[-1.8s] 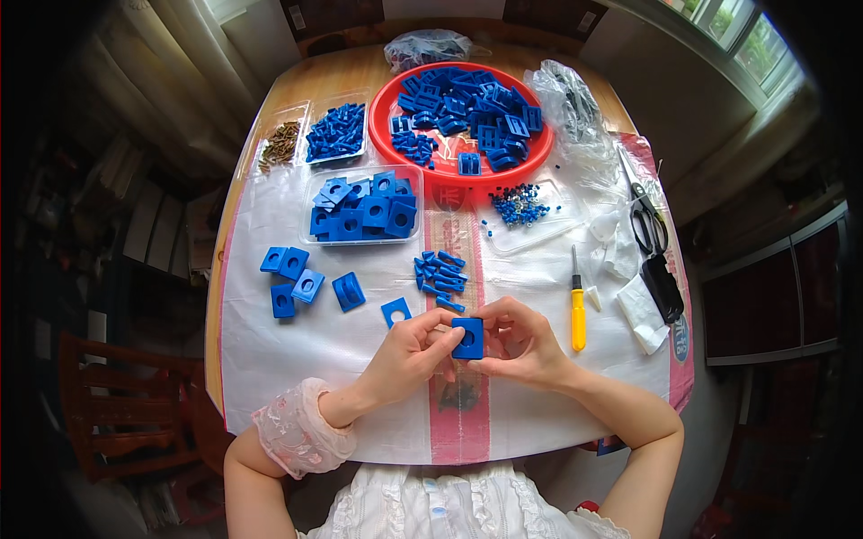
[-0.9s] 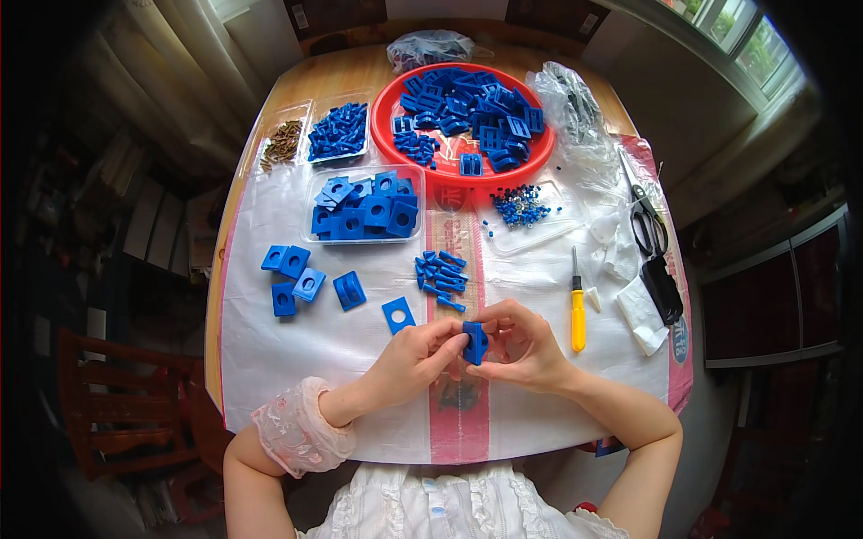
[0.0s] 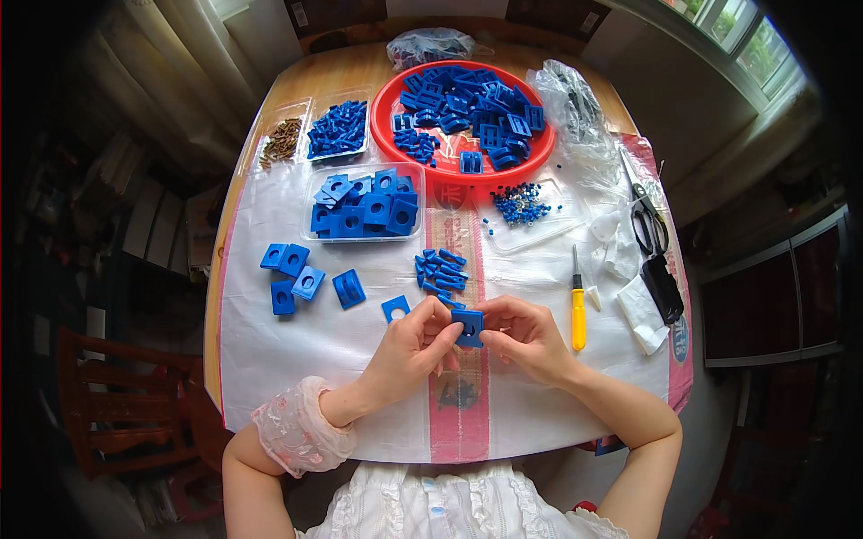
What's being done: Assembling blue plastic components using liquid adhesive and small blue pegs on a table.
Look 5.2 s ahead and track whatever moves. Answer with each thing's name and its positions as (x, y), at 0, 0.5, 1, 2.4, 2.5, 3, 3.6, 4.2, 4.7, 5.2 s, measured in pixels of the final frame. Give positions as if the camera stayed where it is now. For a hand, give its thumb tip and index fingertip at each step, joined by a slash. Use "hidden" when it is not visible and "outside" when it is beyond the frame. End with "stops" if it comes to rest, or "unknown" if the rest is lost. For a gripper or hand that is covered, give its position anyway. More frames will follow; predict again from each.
left hand: (457, 328)/(453, 328) (462, 338)/(467, 302) (456, 340)/(472, 298) (466, 345)/(475, 310) (466, 344)/(475, 309) (465, 343)/(473, 309) (467, 344)/(475, 310) (465, 344)/(463, 319) (467, 344)/(463, 322) (465, 352)/(465, 334)

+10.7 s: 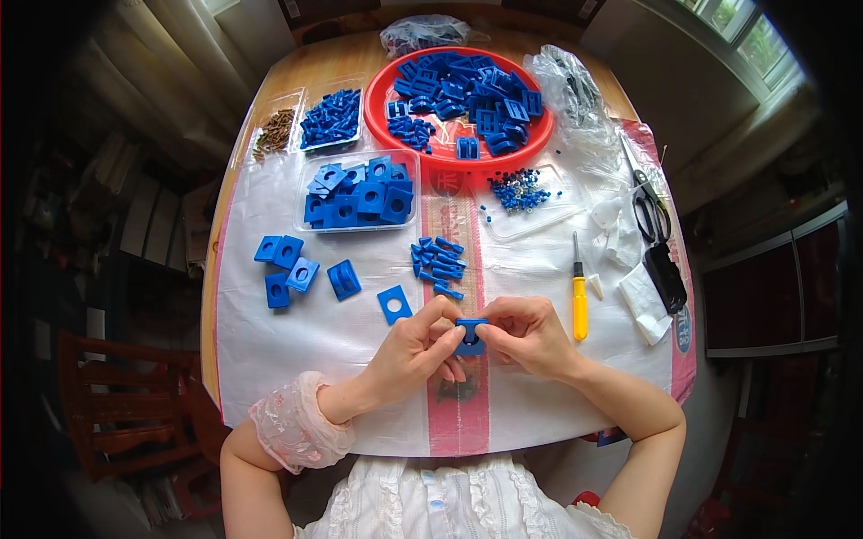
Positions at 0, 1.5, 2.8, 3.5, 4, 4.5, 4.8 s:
clear shallow plastic tray of tiny blue pegs: (526, 199) (526, 199) (532, 216) stops
right hand: (482, 332)/(474, 331) (507, 283)/(510, 235) (552, 278)/(549, 249) (516, 214)/(506, 200) (500, 205)/(491, 194) (491, 206)/(483, 198) (484, 212)/(479, 205)

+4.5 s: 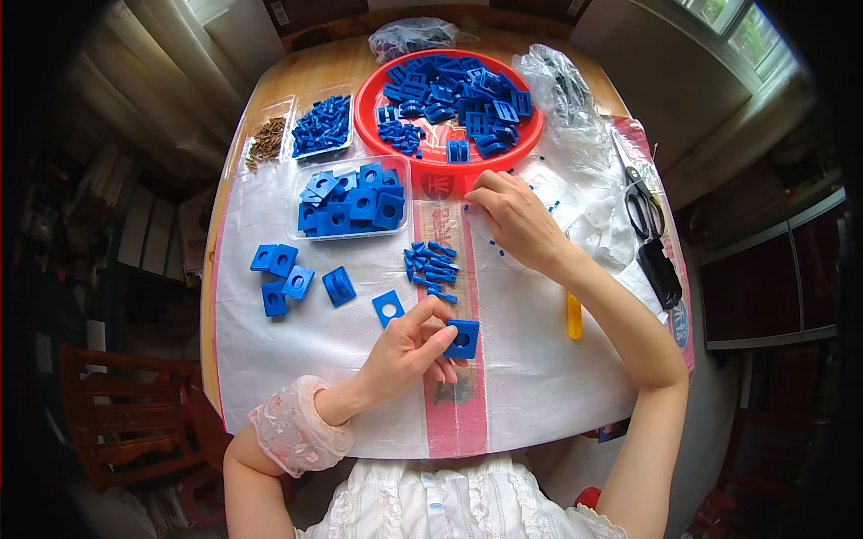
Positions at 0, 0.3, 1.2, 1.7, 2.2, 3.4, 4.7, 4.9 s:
right hand: (483, 209)/(474, 201) (476, 214)/(470, 208) (508, 250)/(499, 248) (561, 176)/(549, 152) (541, 177)/(532, 161) (489, 206)/(498, 195) (511, 281)/(503, 252) (522, 284)/(512, 257)

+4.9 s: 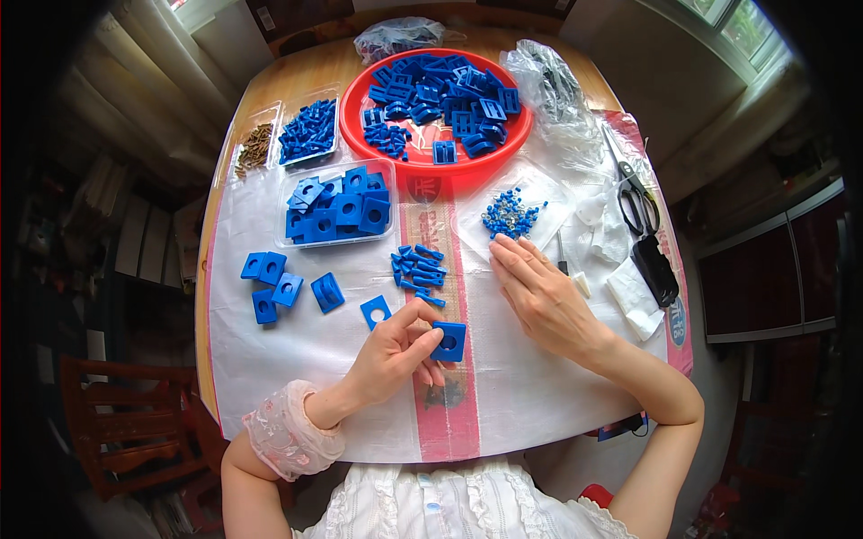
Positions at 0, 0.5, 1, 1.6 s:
right hand: (512, 286)/(501, 259) (547, 271)/(540, 264) (517, 261)/(520, 264) (503, 254)/(505, 258)

